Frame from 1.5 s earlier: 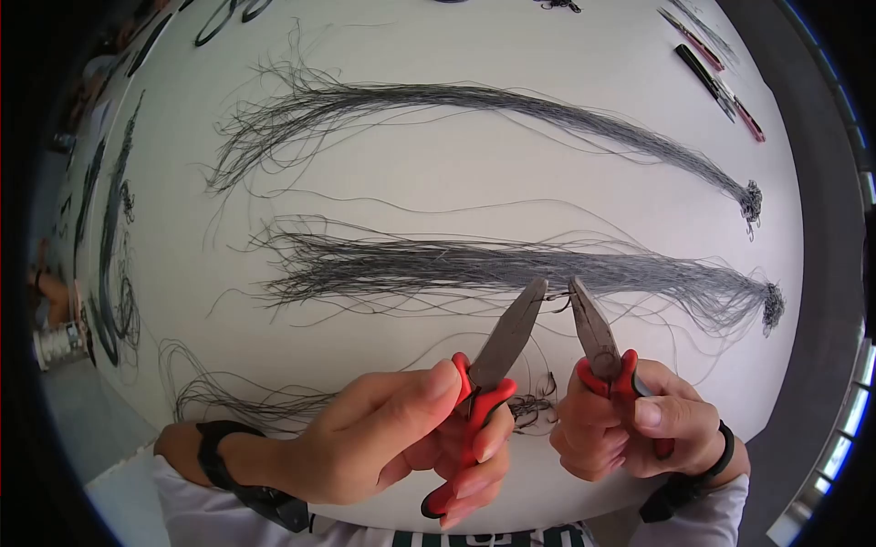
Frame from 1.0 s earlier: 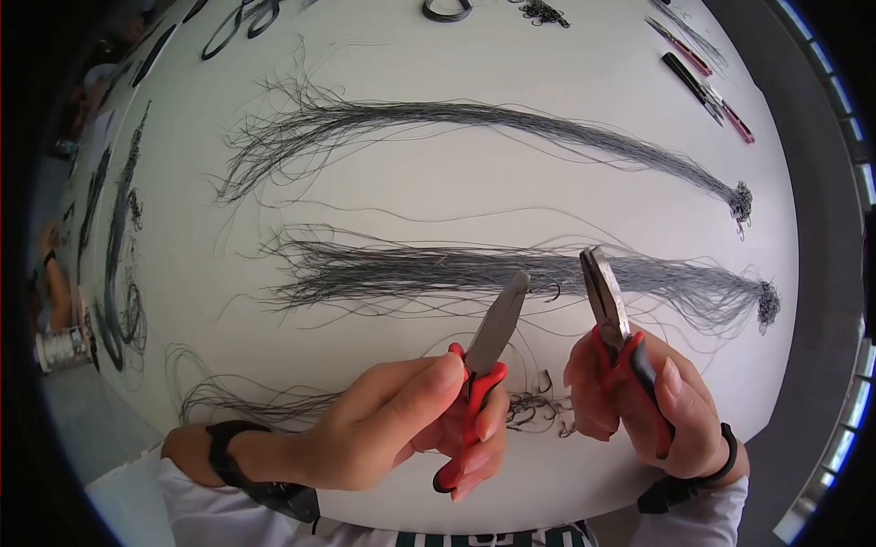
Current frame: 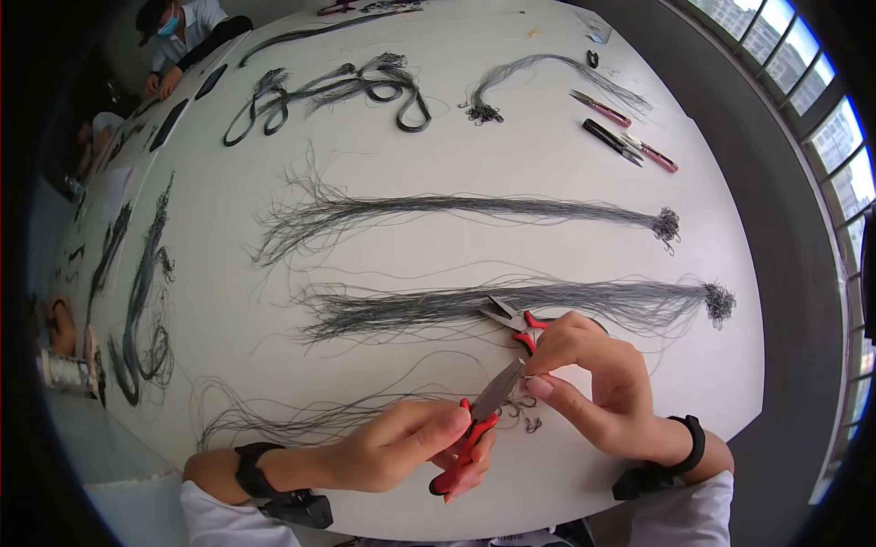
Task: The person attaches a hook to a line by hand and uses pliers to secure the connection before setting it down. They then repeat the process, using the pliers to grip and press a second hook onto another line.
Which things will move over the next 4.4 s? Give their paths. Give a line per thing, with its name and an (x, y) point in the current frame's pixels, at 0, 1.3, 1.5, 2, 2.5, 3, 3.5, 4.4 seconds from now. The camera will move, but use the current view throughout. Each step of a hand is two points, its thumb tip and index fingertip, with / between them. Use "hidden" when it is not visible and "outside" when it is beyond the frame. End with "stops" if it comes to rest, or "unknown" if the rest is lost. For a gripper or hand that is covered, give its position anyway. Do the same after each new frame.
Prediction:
red-handled pliers: (476, 425) (476, 476) stops
fishing hook with line: (524, 369) (507, 434) (501, 412) (499, 407) (500, 407) (505, 410) (507, 409) (506, 416)
left hand: (463, 406)/(474, 467) (480, 441)/(500, 416) (475, 410)/(492, 398) (474, 414)/(486, 404) (475, 411)/(486, 400) (477, 416)/(488, 400) (474, 414)/(485, 398) (474, 419)/(492, 405)
right hand: (531, 387)/(531, 379) (522, 431)/(526, 425) (514, 415)/(518, 404) (520, 408)/(511, 395) (516, 412)/(512, 396) (520, 410)/(514, 408) (526, 414)/(519, 422) (522, 421)/(515, 434)

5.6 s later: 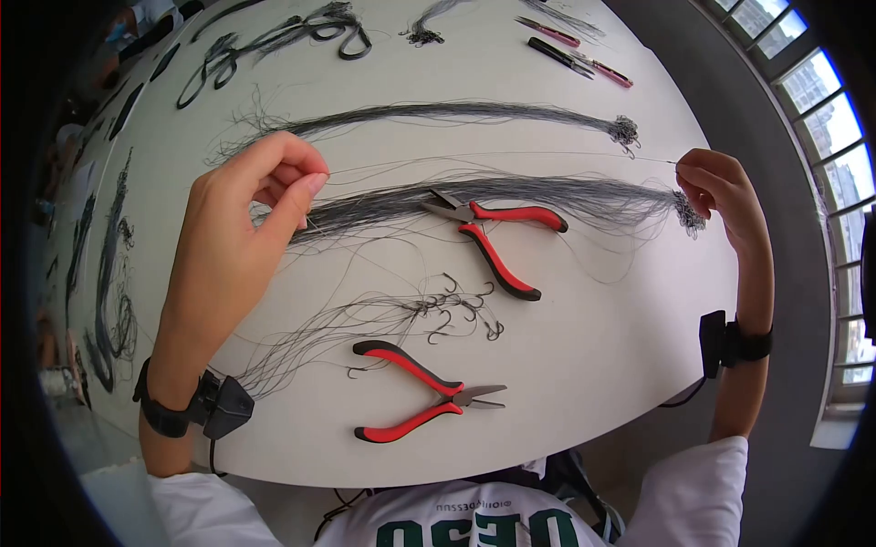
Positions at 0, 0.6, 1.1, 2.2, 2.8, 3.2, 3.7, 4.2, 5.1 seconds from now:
fishing hook with line: (671, 163) (686, 206) (680, 197) hidden hidden hidden hidden hidden hidden
fishing hook with line: hidden hidden hidden (407, 318) (436, 328) (455, 274) (472, 225) (466, 224) (476, 237)
left hand: (313, 181)/(313, 177) (234, 205)/(228, 201) (270, 195)/(271, 195) (248, 338)/(254, 329) (341, 338)/(345, 313) (440, 295)/(467, 268) (456, 220)/(467, 239) (452, 213)/(459, 218) (452, 239)/(461, 229)
right hand: (683, 166)/(682, 184) (689, 195)/(687, 204) (693, 203)/(687, 199) (450, 323)/(422, 317) (468, 342)/(466, 335) (476, 284)/(473, 271) (484, 239)/(474, 222) (485, 239)/(471, 233) (488, 243)/(488, 256)

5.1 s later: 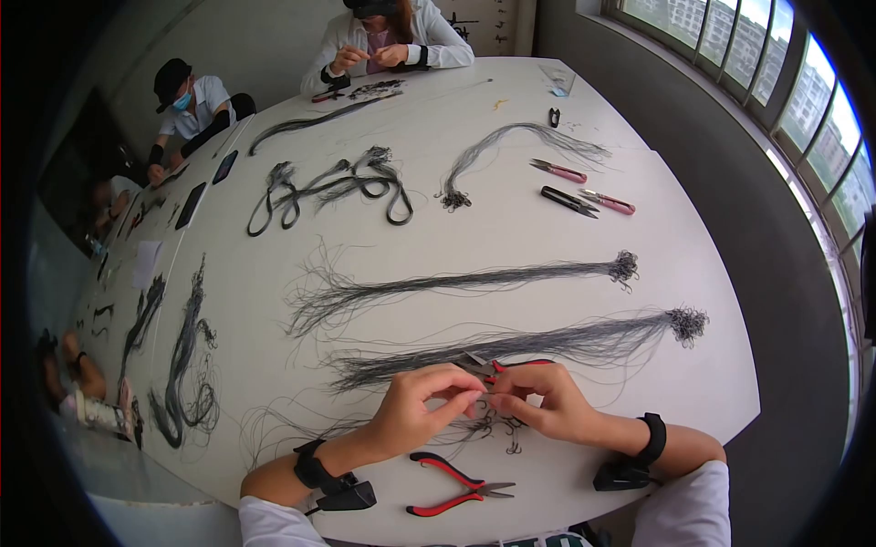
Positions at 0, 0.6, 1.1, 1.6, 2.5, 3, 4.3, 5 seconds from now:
fishing hook with line: (489, 394) (488, 392) (488, 394) (486, 395) (484, 391) (496, 371) (491, 372) (481, 387)
right hand: (495, 398)/(497, 404) (497, 392)/(495, 411) (496, 396)/(496, 413) (493, 399)/(498, 415) (494, 399)/(494, 400) (503, 388)/(499, 380) (501, 386)/(494, 385) (504, 394)/(493, 396)

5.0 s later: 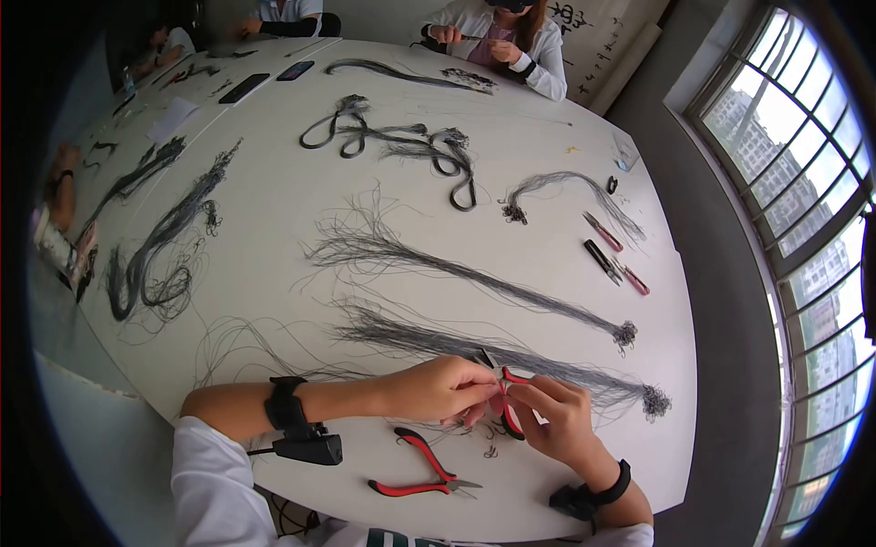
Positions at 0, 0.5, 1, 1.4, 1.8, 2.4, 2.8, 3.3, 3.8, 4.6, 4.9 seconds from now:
fishing hook with line: (504, 386) (506, 384) (505, 387) (505, 380) (503, 354) (511, 373) stops
left hand: (495, 390)/(492, 413) (499, 390)/(504, 405) (494, 396)/(502, 415) (497, 386)/(502, 405) (492, 355)/(505, 374) (499, 376)/(509, 400) (498, 373)/(506, 398) (498, 372)/(506, 395) (496, 365)/(506, 385) (502, 374)/(507, 399) (498, 369)/(507, 390)
right hand: (519, 399)/(515, 397) (524, 394)/(517, 385) (521, 402)/(512, 385) (516, 396)/(510, 377) (474, 420)/(459, 409) (490, 414)/(480, 422) (484, 416)/(475, 427) (477, 415)/(465, 430) (481, 416)/(471, 408) stops

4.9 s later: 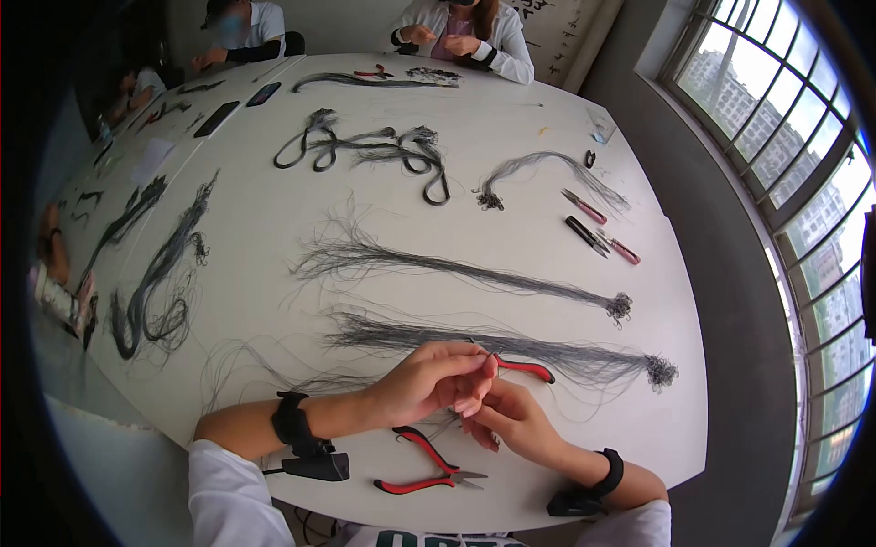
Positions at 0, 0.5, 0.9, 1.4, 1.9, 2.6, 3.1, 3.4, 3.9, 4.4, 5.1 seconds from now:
red-handled pliers: (435, 469) (435, 469) (435, 469) (441, 469) (480, 418) (480, 422) (473, 428) (474, 430) (471, 437) (460, 431) (448, 441)
fishing hook with line: (491, 354) (485, 341) (481, 336) (481, 333) (481, 333) (485, 345) (487, 355) (488, 357) (496, 377) (491, 364) (491, 379)
left hand: (480, 356)/(491, 377) (473, 347)/(484, 364) (468, 342)/(481, 357) (466, 338)/(481, 356) (470, 339)/(486, 356) (477, 349)/(490, 371) (480, 361)/(491, 381) (482, 361)/(490, 382) (488, 379)/(495, 399) (482, 372)/(485, 384) (480, 386)/(483, 399)
right hand: (470, 408)/(462, 405) (468, 411)/(475, 408) (448, 447)/(468, 445) (448, 457)/(461, 450) (486, 408)/(501, 412) (487, 403)/(494, 398) (483, 412)/(489, 407) (480, 418)/(490, 414) (478, 425)/(484, 416) (465, 421)/(477, 409) (499, 383)/(503, 373)

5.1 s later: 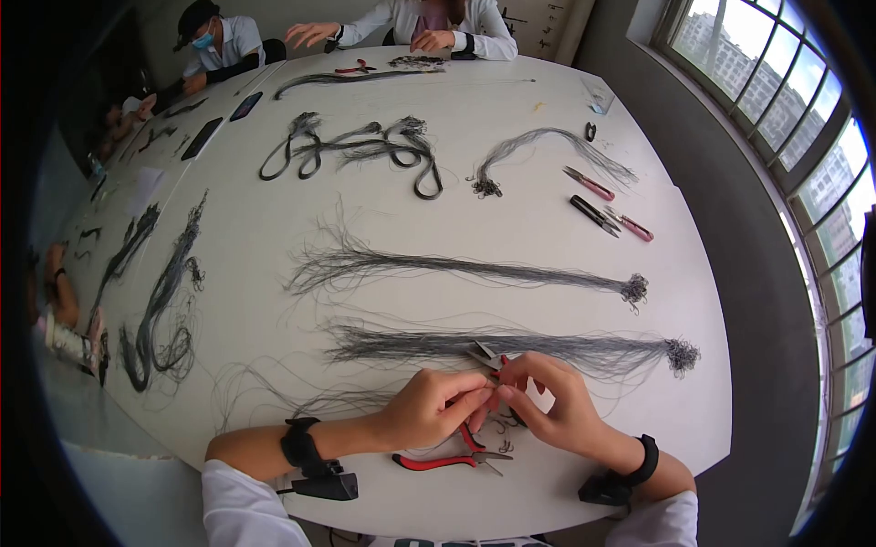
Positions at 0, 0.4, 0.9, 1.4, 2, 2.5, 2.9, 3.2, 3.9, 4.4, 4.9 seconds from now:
red-handled pliers: (504, 366) (504, 366) (511, 373) (512, 375) (529, 373) (532, 378) (524, 385) stops
fishing hook with line: (497, 387) (495, 387) (490, 387) (484, 376) (477, 367) (477, 365) (478, 372) (480, 375) stops
left hand: (485, 395)/(490, 409) (483, 397)/(489, 410) (477, 398)/(486, 410) (474, 386)/(485, 400) (468, 376)/(481, 392) (465, 376)/(474, 396) (467, 381)/(474, 399) (470, 380)/(476, 402) (470, 382)/(480, 398) (468, 387)/(470, 404) (470, 385)/(469, 404)
right hand: (506, 391)/(509, 380) (515, 393)/(506, 386) (518, 383)/(517, 365) (513, 404)/(535, 391) (531, 395)/(538, 381) (532, 398)/(538, 384) (517, 403)/(533, 385) (506, 403)/(522, 381) (513, 403)/(522, 395) stops

